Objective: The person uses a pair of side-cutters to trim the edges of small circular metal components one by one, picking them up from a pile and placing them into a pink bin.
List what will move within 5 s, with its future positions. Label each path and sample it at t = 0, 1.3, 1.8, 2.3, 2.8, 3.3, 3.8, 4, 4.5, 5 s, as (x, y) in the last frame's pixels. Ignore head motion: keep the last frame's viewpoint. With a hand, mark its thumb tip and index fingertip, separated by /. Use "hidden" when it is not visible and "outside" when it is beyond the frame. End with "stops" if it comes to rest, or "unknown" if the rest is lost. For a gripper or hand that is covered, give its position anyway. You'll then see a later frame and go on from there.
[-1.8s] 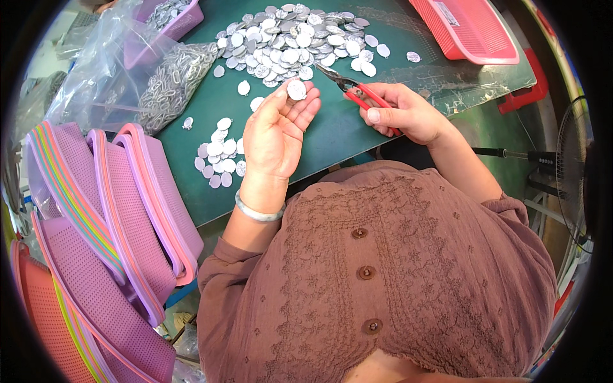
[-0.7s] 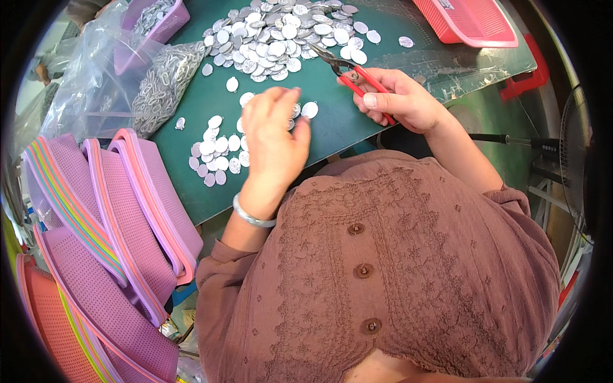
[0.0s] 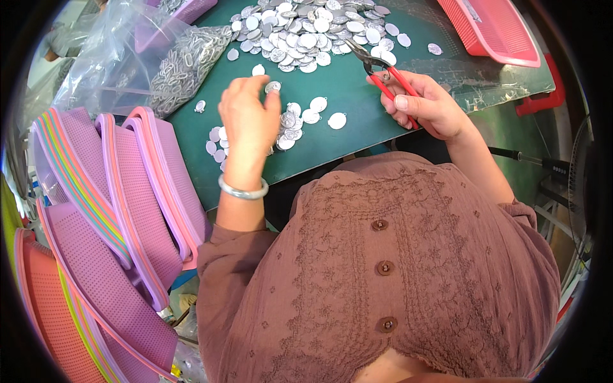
red-handled side-cutters: (380, 74) (368, 95) (369, 96) (373, 82) (372, 83) (371, 83) (375, 78) stops
oval silver medal: (273, 88) (322, 83) (325, 85) (320, 80) (319, 78) (318, 79) (340, 96) (348, 102) (333, 122) (333, 122)
left hand: (276, 94)/(270, 83) (324, 81)/(324, 77) (326, 84)/(325, 77) (319, 81)/(320, 74) (298, 79)/(314, 71) (294, 78)/(312, 71) (333, 91)/(335, 83) (333, 103)/(334, 86) (311, 110)/(331, 101) (250, 79)/(248, 72)
right hand: (396, 100)/(373, 83) (376, 127)/(363, 100) (379, 127)/(364, 107) (386, 111)/(366, 94) unknown

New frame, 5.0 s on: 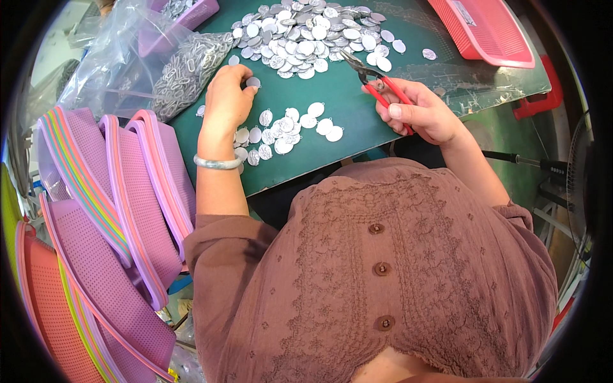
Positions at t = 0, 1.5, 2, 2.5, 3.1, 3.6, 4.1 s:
red-handled side-cutters: (374, 81) (382, 73) (384, 74) (377, 86) (366, 99) stops
oval silver medal: (253, 83) (348, 77) (343, 74) (337, 83) (320, 89) (317, 93) (317, 94)
left hand: (250, 85)/(248, 78) (341, 82)/(337, 68) (331, 74)/(334, 66) (328, 83)/(327, 69) (323, 88)/(313, 67) stops
right hand: (390, 110)/(366, 91) (395, 105)/(370, 84) (397, 105)/(370, 86) (390, 114)/(366, 94) (381, 131)/(361, 107) (376, 132)/(360, 110) (374, 132)/(358, 110)

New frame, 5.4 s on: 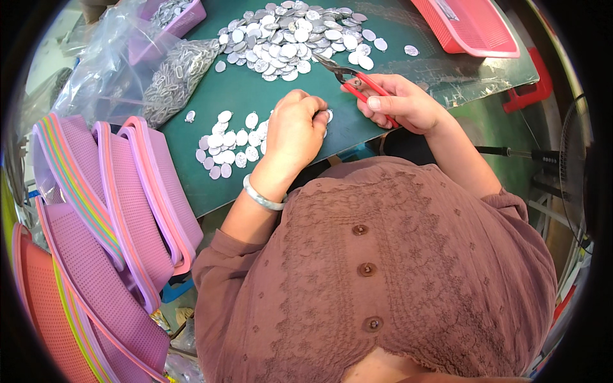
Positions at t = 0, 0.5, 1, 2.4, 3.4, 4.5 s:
red-handled side-cutters: (351, 80) (354, 77) (354, 78) (348, 95) (349, 88) (352, 82)
oval silver medal: hidden hidden (295, 60) (302, 81) stops
left hand: (322, 111)/(322, 105) (297, 54)/(280, 46) (288, 63)/(290, 63) (300, 78)/(302, 72) (295, 83)/(296, 75) (285, 87)/(291, 78)
right hand: (368, 102)/(348, 93) (370, 99)/(347, 90) (368, 102)/(350, 95) (355, 121)/(342, 104) (362, 110)/(343, 101) (368, 106)/(347, 96)

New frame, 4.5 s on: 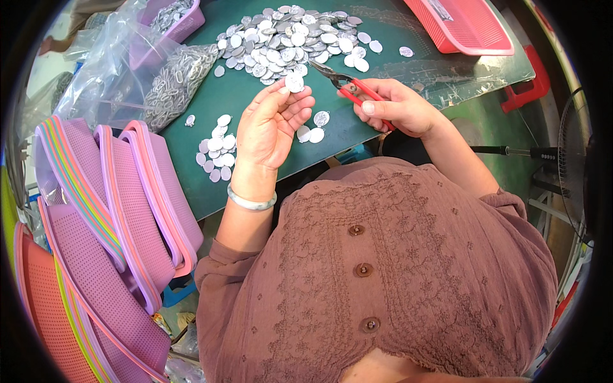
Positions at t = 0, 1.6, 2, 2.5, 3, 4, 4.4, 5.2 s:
red-handled side-cutters: (348, 84) (359, 75) (358, 73) (358, 73) (359, 73) (360, 73) (351, 87) (344, 98)
oval silver medal: (294, 82) (320, 95) (317, 99) (317, 99) (316, 96) (316, 91) (306, 78) (299, 87)
left hand: (282, 91)/(288, 82) (318, 102)/(310, 94) (292, 91)/(288, 94) (303, 115)/(307, 108) (316, 121)/(318, 103) (317, 97)/(301, 91) (309, 78)/(304, 68) (303, 86)/(303, 82)
right hand: (363, 107)/(343, 98) (374, 102)/(348, 86) stops

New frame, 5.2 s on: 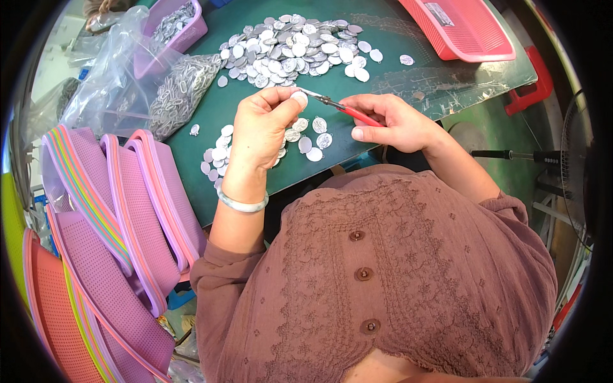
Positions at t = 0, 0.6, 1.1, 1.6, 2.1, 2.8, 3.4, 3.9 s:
red-handled side-cutters: (345, 109) (346, 107) (346, 99) (353, 86) (354, 85) (356, 84) stops
oval silver medal: (299, 100) (300, 98) (298, 94) (310, 102) (320, 125) (320, 125) (320, 125) hidden
left hand: (304, 97)/(304, 93) (304, 100)/(303, 92) (298, 95)/(297, 87) (305, 96)/(299, 93) (289, 105)/(287, 98) (286, 111)/(287, 103) (313, 114)/(306, 104) (300, 139)/(297, 122)
right hand: (354, 136)/(341, 114) (358, 133)/(343, 121) (362, 121)/(342, 109) (368, 111)/(346, 98) (368, 111)/(346, 98) (372, 110)/(347, 97) (375, 108)/(349, 95) (377, 108)/(351, 93)

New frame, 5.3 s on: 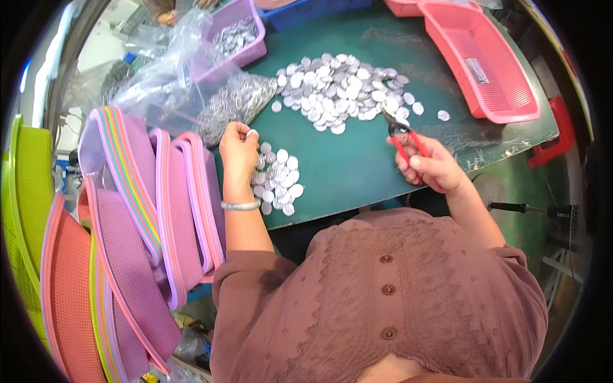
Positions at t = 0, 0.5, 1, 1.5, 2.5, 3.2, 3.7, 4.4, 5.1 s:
red-handled side-cutters: (399, 132) (405, 129) (408, 125) (409, 124) (411, 125) (411, 121) (405, 126) (410, 149) (452, 143)
small silver charm: (252, 133) (275, 58) (271, 62) stops
oval silver medal: (276, 106) (276, 106) (276, 106) (276, 106) (276, 106) (280, 106) (339, 126) (389, 115) (454, 108)
left hand: (251, 130)/(245, 128) (275, 60)/(273, 54) (285, 58)/(282, 53) (321, 76)/(314, 71) (285, 76)/(285, 74) (279, 103)/(279, 93) (329, 126)/(330, 120) (382, 121)/(380, 116) (438, 100)/(435, 91)
right hand: (414, 157)/(394, 139) (418, 157)/(394, 136) (422, 156)/(397, 135) (423, 154)/(397, 134) (423, 154)/(397, 134) (425, 152)/(397, 132) (417, 155)/(394, 135) (414, 188)/(398, 143) (452, 186)/(439, 143)

